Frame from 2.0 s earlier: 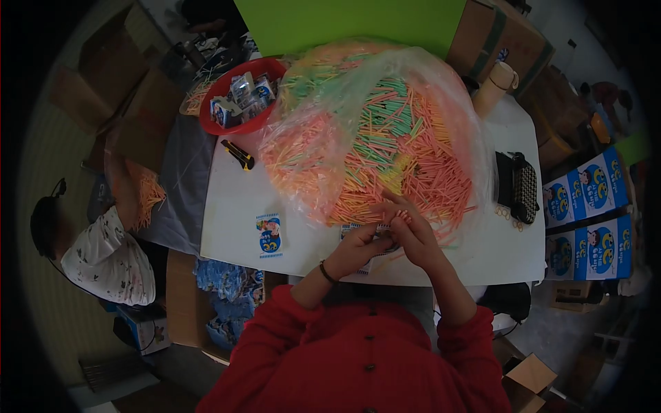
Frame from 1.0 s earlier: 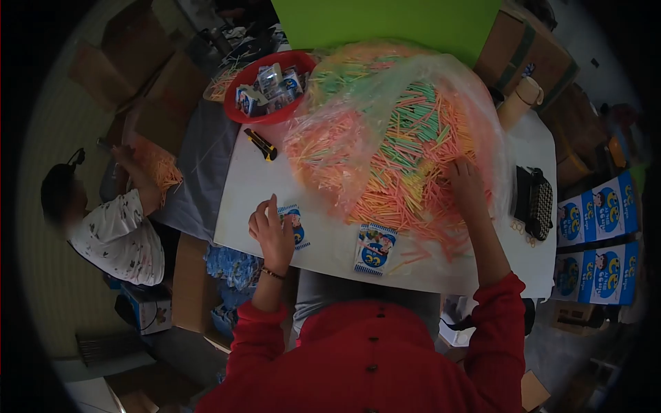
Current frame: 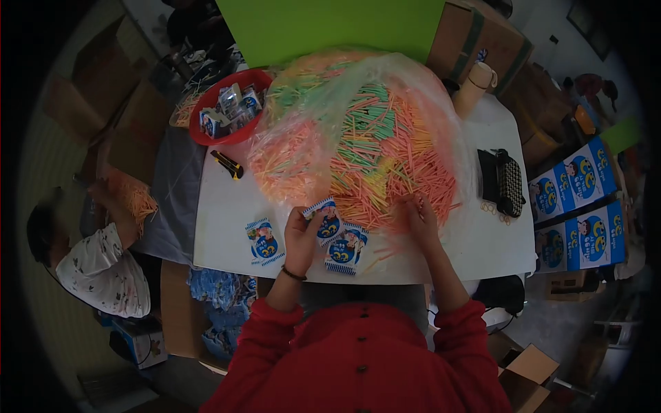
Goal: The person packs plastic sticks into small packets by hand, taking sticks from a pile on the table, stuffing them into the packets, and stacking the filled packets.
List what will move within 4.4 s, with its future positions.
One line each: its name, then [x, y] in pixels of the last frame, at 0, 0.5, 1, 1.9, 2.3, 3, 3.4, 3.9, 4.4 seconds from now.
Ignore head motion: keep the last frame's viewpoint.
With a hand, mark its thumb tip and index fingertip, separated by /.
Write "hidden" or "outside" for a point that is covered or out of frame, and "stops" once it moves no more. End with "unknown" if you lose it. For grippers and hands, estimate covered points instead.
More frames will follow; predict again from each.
blue printed packet: [324, 220] [357, 233] [355, 237] [290, 240] [278, 240] [261, 240] stops
blue printed packet: hidden hidden hidden [345, 246] [345, 246] [337, 233] [337, 223] [355, 214] [360, 218]
bunch of pink plastic sticks: [415, 202] [407, 213] [390, 222] hidden hidden hidden hidden hidden hidden
bunch of pink plastic sticks: hidden hidden hidden hidden hidden [412, 206] [426, 200] [416, 196] [399, 206]
left hand: [318, 214]/[319, 209] [350, 226]/[359, 226] [361, 245]/[367, 236] [300, 240]/[295, 229] [290, 232]/[274, 220] [333, 228]/[327, 224] [334, 218]/[338, 216] [336, 208]/[335, 186] [358, 225]/[364, 215]
right hand: [406, 203]/[401, 200] [420, 201]/[407, 196] [392, 215]/[385, 219] [439, 183]/[437, 180] [423, 188]/[420, 179] [406, 209]/[404, 204] [435, 190]/[417, 187] [416, 195]/[411, 189] [413, 194]/[401, 196]

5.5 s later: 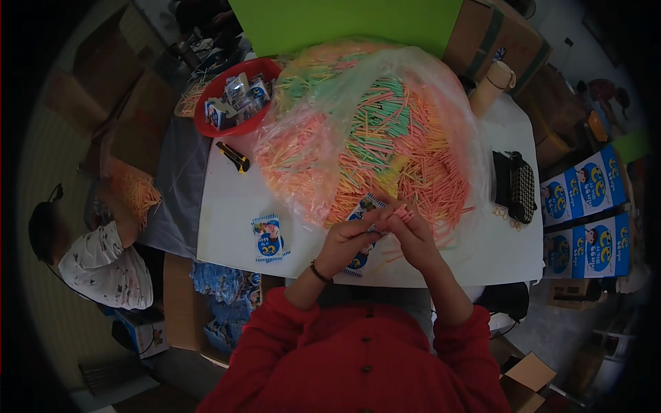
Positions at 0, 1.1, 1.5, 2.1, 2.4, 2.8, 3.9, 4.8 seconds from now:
blue printed packet: [374, 227] [284, 240] [289, 244] stops
blue printed packet: [364, 210] [364, 210] [365, 220] [340, 208] [348, 211] [364, 223] [370, 221] [380, 215]
bunch of pink plastic sticks: hidden hidden hidden [456, 182] [435, 198] [445, 198] [406, 210] [400, 207]
left hand: [376, 236]/[382, 227] [319, 230]/[307, 213] [366, 215]/[358, 202] [341, 202]/[345, 202] [349, 204]/[353, 202] [359, 209]/[367, 209] [380, 229]/[384, 226] [391, 216]/[399, 199]
right hand: [390, 222]/[382, 224] [436, 190]/[429, 178] [434, 185]/[432, 177] [445, 182]/[450, 169] [428, 196]/[430, 180] [446, 191]/[438, 186] [400, 214]/[396, 216] [414, 188]/[397, 169]

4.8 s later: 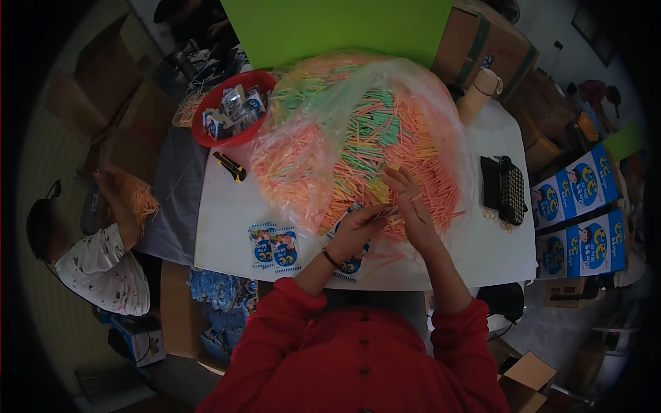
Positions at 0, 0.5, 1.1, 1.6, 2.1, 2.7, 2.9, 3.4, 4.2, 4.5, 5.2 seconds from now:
blue printed packet: [372, 220] [371, 217] [344, 230] [277, 242] [281, 246] [281, 246] [281, 246] [281, 246] [281, 246] [281, 246] hidden
blue printed packet: [357, 220] [357, 220] [357, 220] [357, 220] [357, 224] [346, 213] [364, 221] [368, 228] [351, 222] [277, 237] [269, 238]
bunch of pink plastic sticks: hidden hidden hidden hidden [431, 211] [437, 209] [434, 213] [398, 217] hidden hidden hidden
left hand: [383, 221]/[390, 205] [374, 224]/[383, 214] [346, 235]/[350, 221] [284, 238]/[270, 222] [357, 222]/[348, 209] [341, 206]/[344, 198] [352, 212]/[362, 211] [370, 240]/[374, 232] [346, 224]/[348, 208] [280, 235]/[269, 218] [358, 220]/[354, 211]
right hand: [403, 193]/[387, 176] [379, 227]/[371, 197] [430, 213]/[427, 193] [427, 205]/[426, 191] [430, 205]/[430, 194] [446, 198]/[440, 192] [440, 202]/[433, 198] [412, 209]/[400, 212] [456, 187]/[447, 180] [439, 223]/[442, 205] [420, 225]/[422, 215]

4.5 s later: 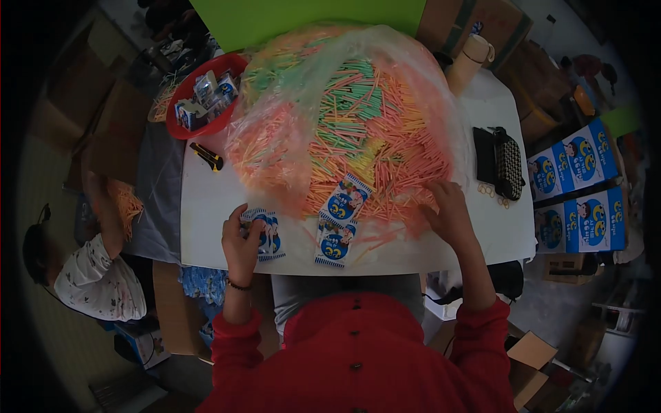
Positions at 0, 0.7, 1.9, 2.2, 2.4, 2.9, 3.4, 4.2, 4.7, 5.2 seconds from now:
blue printed packet: [346, 200] [343, 201] [355, 214] [350, 218] [348, 211] [304, 221] [252, 223] [253, 240] stops
blue printed packet: hidden hidden hidden hidden hidden [335, 241] [335, 241] [327, 226] [320, 205] [325, 202]
bunch of pink plastic sticks: hidden [428, 193] [393, 195] [376, 198] [367, 201] hidden hidden hidden hidden hidden
bunch of pink plastic sticks: hidden hidden hidden hidden hidden hidden hidden [409, 190] [422, 169] [394, 188]
left hand: [260, 224]/[246, 207] [342, 202]/[337, 193] [355, 221]/[360, 211] [356, 219]/[362, 204] [360, 214]/[366, 197] [314, 216]/[309, 202] [287, 229]/[269, 221] [319, 224]/[315, 218] [308, 209]/[302, 189] [309, 205]/[303, 182]
right hand: [430, 201]/[432, 181] [410, 203]/[411, 193] [400, 186]/[395, 184] [373, 202]/[368, 203] [365, 207]/[356, 186] [439, 192]/[439, 175] [382, 186]/[395, 177] [400, 187]/[400, 178] [415, 166]/[423, 168] [379, 195]/[395, 193]

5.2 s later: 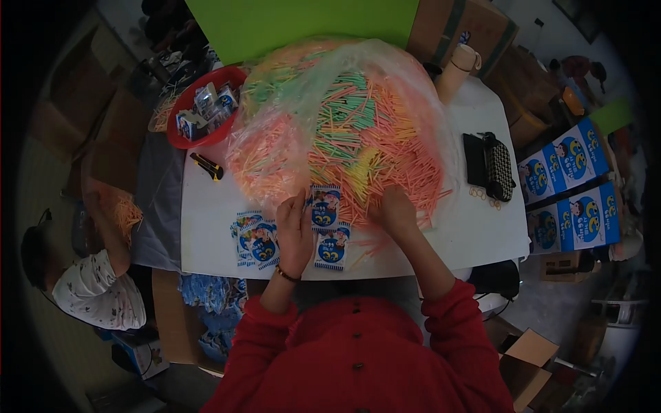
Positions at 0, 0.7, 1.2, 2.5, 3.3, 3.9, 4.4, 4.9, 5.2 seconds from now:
blue printed packet: [324, 208] [326, 212] [325, 217] [341, 237] [340, 230] [272, 240] stops
blue printed packet: hidden hidden [327, 194] [327, 194] [327, 194] [327, 194] [327, 201] [334, 210] [342, 224]
bunch of pink plastic sticks: [388, 194] [398, 201] [414, 186] [371, 218] hidden hidden hidden hidden hidden
bunch of pink plastic sticks: hidden hidden hidden hidden hidden hidden [399, 204] [420, 190] [422, 194]
left hand: [308, 211]/[302, 189] [321, 219]/[319, 197] [300, 200]/[295, 180] [347, 241]/[349, 230] [340, 234]/[336, 211] [305, 231]/[295, 219] [319, 199]/[309, 193] [325, 204]/[333, 202] [338, 217]/[346, 214]
right hand: [374, 202]/[390, 199] [390, 198]/[389, 187] [407, 184]/[400, 178] [375, 203]/[365, 217] [417, 195]/[420, 175] [415, 203]/[406, 190] [395, 200]/[390, 196] [420, 182]/[413, 178] [421, 185]/[416, 180]

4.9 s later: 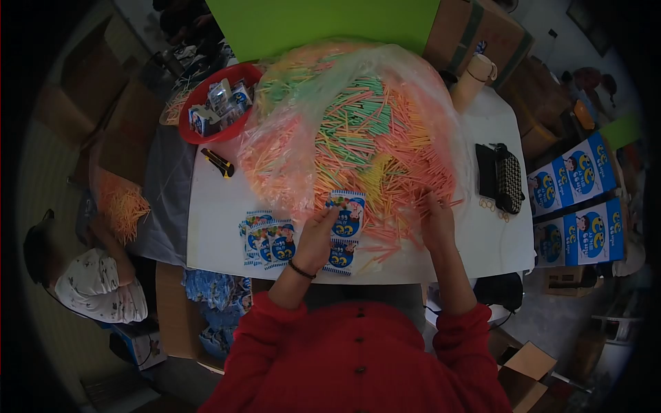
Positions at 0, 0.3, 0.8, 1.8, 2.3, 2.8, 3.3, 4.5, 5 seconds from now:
blue printed packet: [346, 215] [354, 230] [358, 233] [359, 239] [357, 239] [357, 236] [357, 229] [265, 257] [347, 249]
bunch of pink plastic sticks: [432, 199] [434, 203] [421, 200] [380, 222] [377, 225] hidden hidden hidden hidden
left hand: [337, 209]/[345, 207] [350, 222]/[358, 219] [352, 229]/[361, 229] [361, 243]/[366, 235] [360, 243]/[367, 227] [360, 236]/[368, 221] [355, 236]/[366, 223] [268, 255]/[270, 243] [352, 257]/[358, 246]
right hand: [432, 191]/[425, 187] [433, 194]/[429, 189] [415, 201]/[413, 195] [382, 215]/[374, 222] [366, 234]/[359, 224] [362, 246]/[351, 211] [367, 237]/[358, 199] [303, 224]/[302, 216] [384, 200]/[386, 193]

